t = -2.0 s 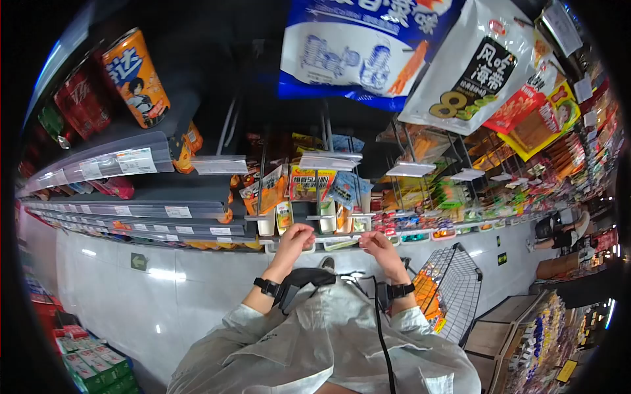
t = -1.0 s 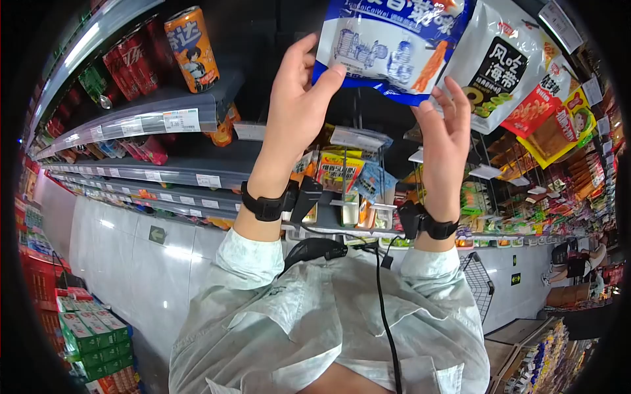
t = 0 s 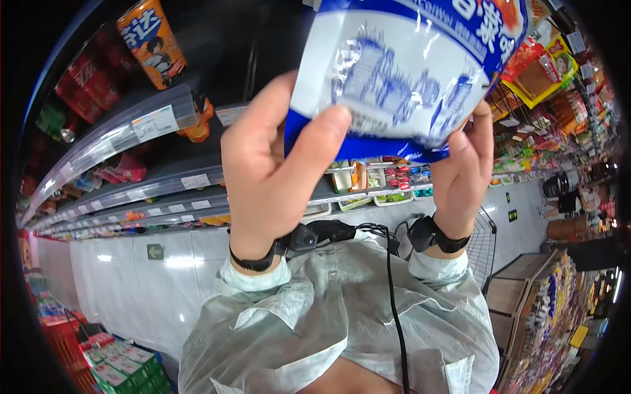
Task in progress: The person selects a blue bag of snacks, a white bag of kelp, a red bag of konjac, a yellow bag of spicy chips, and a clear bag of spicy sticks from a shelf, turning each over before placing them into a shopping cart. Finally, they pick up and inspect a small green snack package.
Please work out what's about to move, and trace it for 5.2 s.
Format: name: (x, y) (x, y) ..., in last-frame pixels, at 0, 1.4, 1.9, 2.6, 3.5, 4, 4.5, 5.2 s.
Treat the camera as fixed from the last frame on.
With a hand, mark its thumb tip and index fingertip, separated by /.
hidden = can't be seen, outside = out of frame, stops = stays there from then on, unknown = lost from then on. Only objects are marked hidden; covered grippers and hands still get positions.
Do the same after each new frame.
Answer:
blue kimchi-flavor snack bag: (409, 64) (442, 245) (442, 240) stops
blue kimchi-flavor snack bag: hidden outside outside outside outside outside (438, 97) (499, 231)
left hand: (340, 116)/(336, 76) (471, 271)/(477, 251) (467, 266)/(468, 257) (387, 187)/(391, 175) (342, 24)/(308, 3) (376, 66)/(337, 17) (377, 167)/(364, 141) (469, 242)/(471, 227)
right hand: (457, 131)/(456, 92) (476, 286)/(480, 280) (468, 277)/(471, 271) (427, 178)/(427, 169) (421, 53)/(431, 28) (464, 94)/(469, 65) (446, 184)/(454, 165) (480, 264)/(481, 259)

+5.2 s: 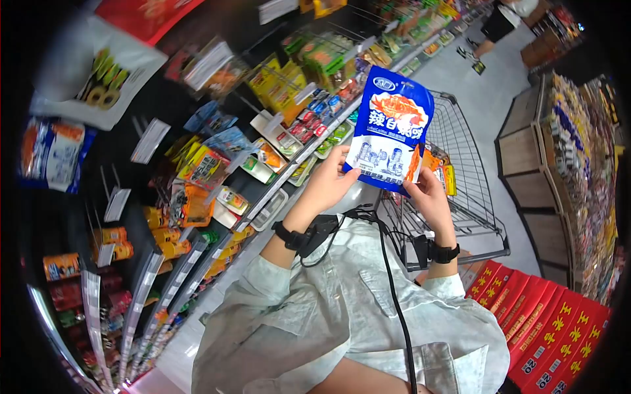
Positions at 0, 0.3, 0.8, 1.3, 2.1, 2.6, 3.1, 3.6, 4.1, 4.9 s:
blue kimchi-flavor snack bag: (391, 130) (446, 143) (412, 169) (412, 169) hidden hidden hidden hidden hidden hidden
blue kimchi-flavor snack bag: (54, 155) (54, 155) (54, 155) (54, 155) (54, 155) (55, 143) (42, 164) (106, 172) (308, 98) (460, 154)
left hand: (358, 172)/(353, 150) (417, 177)/(412, 149) (407, 179)/(403, 158) (274, 190)/(271, 171) (69, 225)/(58, 221) (62, 219)/(63, 210) (72, 265)/(67, 254) (132, 258)/(129, 245) (279, 179)/(270, 156) (426, 174)/(422, 141)
right hand: (405, 182)/(406, 172) (449, 190)/(449, 179) (442, 187)/(445, 176) (324, 164)/(322, 153) (92, 184)/(79, 154) (84, 174)/(78, 153) (86, 191)/(75, 163) (185, 207)/(171, 183) (345, 168)/(349, 139) (459, 190)/(473, 181)

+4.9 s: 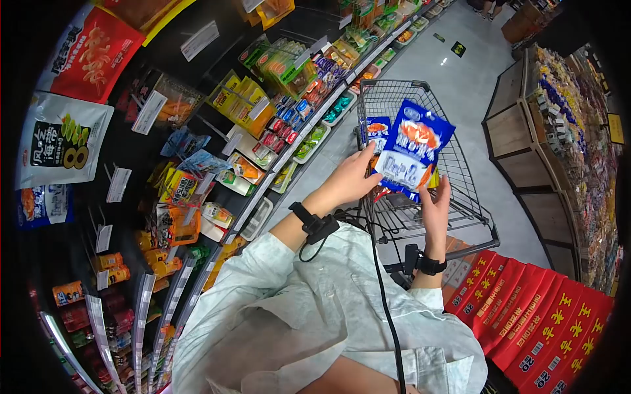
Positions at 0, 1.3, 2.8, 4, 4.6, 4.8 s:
white kelp snack bag: (61, 141) (61, 141) (115, 180) (401, 168) hidden hidden
left hand: (380, 176)/(372, 141) (96, 248)/(83, 234) (139, 246)/(129, 223) (376, 202)/(373, 167) (251, 207)/(244, 183) (182, 223)/(175, 204)
right hand: (423, 187)/(441, 174) (108, 173)/(98, 155) (156, 220)/(152, 189) (415, 187)/(435, 175) (291, 178)/(291, 162) (221, 188)/(217, 174)

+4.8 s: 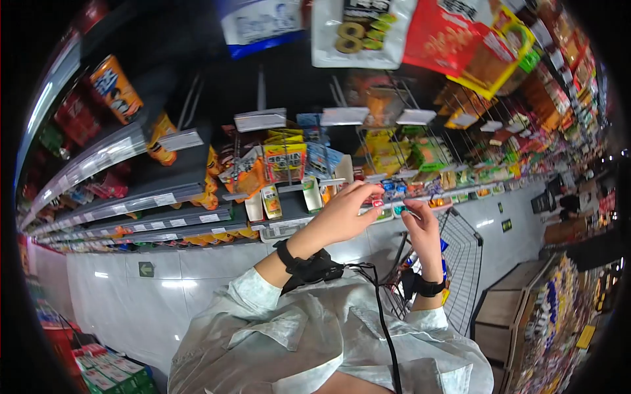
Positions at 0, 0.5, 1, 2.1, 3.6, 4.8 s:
white kelp snack bag: (361, 25) (361, 25) outside (378, 119) (478, 274) hidden
left hand: (380, 213)/(382, 194) (301, 109)/(303, 75) (333, 62)/(306, 33) (332, 173)/(331, 149) (469, 267)/(479, 250) (313, 146)/(310, 114)
right hand: (404, 214)/(405, 203) (391, 111)/(397, 90) (397, 71)/(411, 50) (403, 194)/(417, 174) (470, 282)/(477, 274) (366, 136)/(366, 129)

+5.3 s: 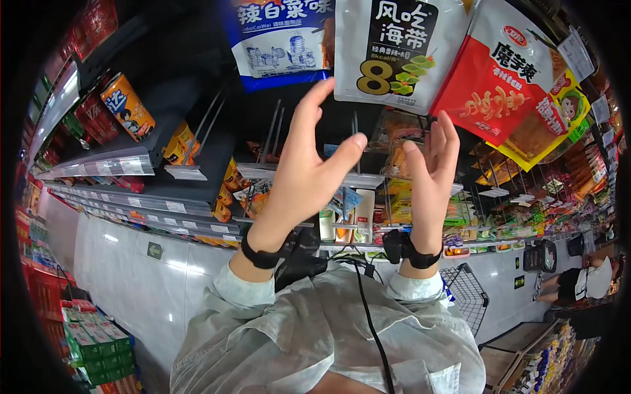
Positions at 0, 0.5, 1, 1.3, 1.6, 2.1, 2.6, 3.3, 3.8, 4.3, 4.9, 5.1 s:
white kelp snack bag: (396, 41) (397, 47) (382, 52) (397, 79) (407, 138) (390, 230) (449, 291) (469, 348) (449, 348) hidden hidden hidden
left hand: (357, 140)/(331, 86) (367, 112)/(359, 85) (321, 105)/(322, 107) (307, 142)/(314, 131) (295, 193)/(306, 171) (314, 275)/(326, 247) (394, 301)/(404, 283) (445, 353)/(454, 339) (429, 337)/(436, 330) (364, 281)/(371, 271) (354, 251)/(363, 241) (393, 236)/(410, 209)
right hand: (408, 145)/(441, 113) (409, 127)/(438, 101) (406, 138)/(438, 109) (428, 176)/(452, 145) (434, 232)/(476, 198) (377, 306)/(409, 287) (421, 328)/(436, 314) (454, 369)/(459, 365) (453, 352)/(461, 347) (412, 300)/(418, 289) (413, 263)/(415, 256) (444, 235)/(449, 226)

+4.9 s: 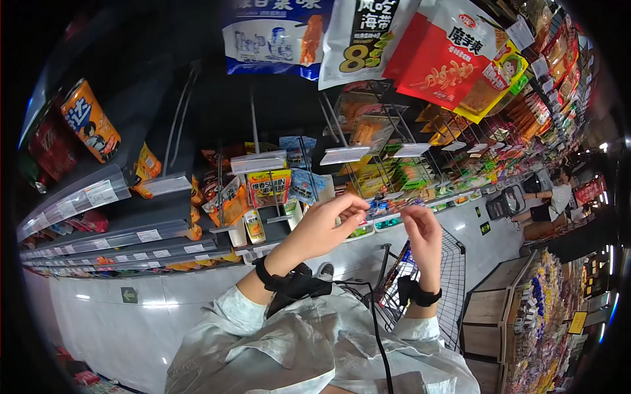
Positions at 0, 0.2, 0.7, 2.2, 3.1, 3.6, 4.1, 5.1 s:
red konjac snack bag: (446, 57) (446, 57) (446, 57) (443, 199) (416, 272) (424, 297) (404, 294) (404, 294)
left hand: (361, 218)/(365, 208) (398, 191)/(405, 166) (432, 117)/(412, 72) (389, 236)/(389, 219) (439, 286)/(442, 267) (455, 299)/(458, 284) (447, 282)/(447, 271) (368, 259)/(369, 246)
right hand: (407, 218)/(407, 212) (427, 187)/(430, 178) (457, 123)/(472, 103) (434, 245)/(436, 232) (452, 287)/(457, 284) (466, 304)/(470, 304) (457, 286)/(463, 282) (389, 253)/(391, 244)

